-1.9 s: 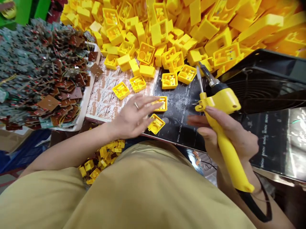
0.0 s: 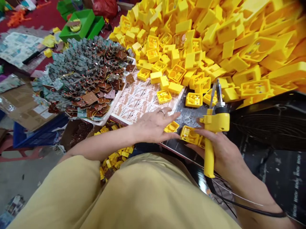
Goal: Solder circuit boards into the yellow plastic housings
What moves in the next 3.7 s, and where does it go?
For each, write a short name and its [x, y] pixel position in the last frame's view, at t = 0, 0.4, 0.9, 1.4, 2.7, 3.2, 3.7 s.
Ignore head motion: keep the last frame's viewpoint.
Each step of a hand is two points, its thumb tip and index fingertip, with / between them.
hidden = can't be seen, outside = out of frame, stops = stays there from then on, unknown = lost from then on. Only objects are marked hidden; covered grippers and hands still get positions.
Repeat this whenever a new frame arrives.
yellow soldering gun: [212, 132] [215, 134] [215, 134] [206, 128] [198, 127] [213, 144] [237, 172]
yellow plastic housing: [172, 128] [178, 129] stops
yellow plastic housing: [189, 134] [197, 133] stops
yellow plastic housing: [203, 142] [220, 142] stops
wired green and brown circuit boards: hidden hidden [121, 46] [160, 97] [136, 112] hidden hidden
left hand: [174, 129]/[174, 108] [131, 84]/[136, 70] [124, 51]/[121, 41] [148, 103]/[161, 89] [159, 106]/[160, 106] [165, 120]/[168, 122] [168, 123]/[167, 125]
right hand: [188, 143]/[193, 132] [190, 143]/[198, 131] [191, 141]/[198, 129] [175, 142]/[186, 128] [176, 137]/[181, 125] unknown

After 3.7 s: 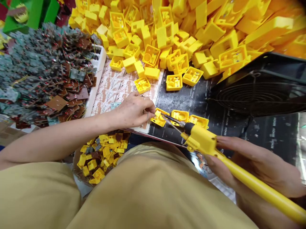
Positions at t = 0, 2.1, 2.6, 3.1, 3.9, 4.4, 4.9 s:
yellow soldering gun: [215, 151] [218, 144] [207, 148] [213, 147] [206, 123] [204, 113] hidden
yellow plastic housing: [160, 117] [160, 117] [160, 117] [160, 117] [160, 117] [164, 116] [165, 97]
left hand: [150, 114]/[150, 115] [152, 111]/[154, 112] [151, 110]/[151, 113] [152, 110]/[152, 113] [151, 112]/[152, 113] [162, 119]/[171, 106] [122, 104]/[127, 101]
right hand: [207, 153]/[216, 134] [207, 147]/[230, 122] [198, 146]/[205, 150] [201, 145]/[206, 150] unknown

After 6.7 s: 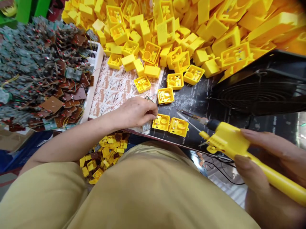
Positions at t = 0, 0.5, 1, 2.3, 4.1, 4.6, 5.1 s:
yellow soldering gun: hidden [214, 155] [217, 154] [215, 154] [211, 156] [217, 143] [222, 131]

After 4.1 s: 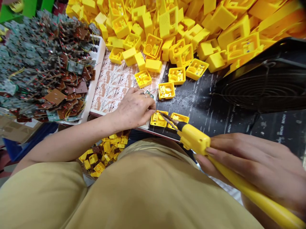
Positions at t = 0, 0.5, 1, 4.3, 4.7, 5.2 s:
yellow soldering gun: [208, 150] [215, 138] [221, 126] [226, 120] [178, 112] [197, 116]
yellow plastic housing: [159, 119] [159, 119] [159, 119] [159, 119] [162, 118] [177, 123]
wired green and brown circuit boards: [149, 95] [149, 95] [148, 97] [148, 97] [147, 99] [147, 103]
left hand: [152, 109]/[150, 111] [152, 109]/[150, 111] [149, 110]/[149, 113] [129, 102]/[130, 103] [140, 113]/[140, 106] [144, 118]/[142, 115]

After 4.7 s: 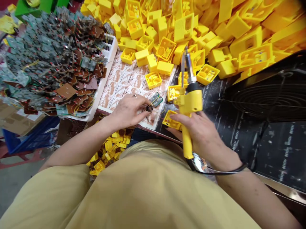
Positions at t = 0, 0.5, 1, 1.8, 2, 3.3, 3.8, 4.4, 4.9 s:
yellow soldering gun: [188, 114] [208, 119] [203, 116] [262, 120] [241, 100] hidden hidden [249, 153] [261, 154]
yellow plastic housing: [171, 120] [186, 125] [188, 127] [193, 131] stops
wired green and brown circuit boards: [156, 100] [155, 104] [157, 103] [174, 126] stops
left hand: [148, 112]/[148, 106] [151, 118]/[149, 115] [154, 124]/[153, 123] [184, 92]/[180, 93] [175, 107]/[165, 105] [185, 111]/[179, 112] stops
right hand: [172, 126]/[172, 117] [185, 133]/[188, 122] [175, 138]/[182, 119] [215, 129]/[227, 118] [212, 117]/[213, 106] unknown

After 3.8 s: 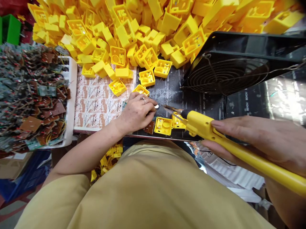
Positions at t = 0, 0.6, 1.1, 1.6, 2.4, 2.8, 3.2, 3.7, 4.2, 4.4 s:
yellow soldering gun: hidden [201, 135] [212, 133] [229, 124] [189, 116] [180, 114] [185, 111] [183, 108] [172, 105] [155, 105]
yellow plastic housing: [164, 126] [164, 126] [164, 126] [164, 126] [149, 123] [93, 160] hidden hidden hidden hidden
yellow plastic housing: [180, 122] [180, 122] [180, 122] [180, 122] [172, 122] [165, 121] [164, 119] [161, 117] [161, 116] [153, 115]
yellow plastic housing: [117, 87] [117, 87] [117, 87] [117, 87] [117, 87] [117, 87] [131, 100] [146, 111] stops
left hand: [154, 109]/[152, 113] [154, 109]/[152, 113] [153, 109]/[152, 113] [150, 106]/[149, 108] [151, 132]/[150, 115] [100, 157]/[104, 151] [133, 104]/[130, 92] [117, 106]/[115, 91] [67, 94]/[71, 88] [61, 86]/[64, 82]

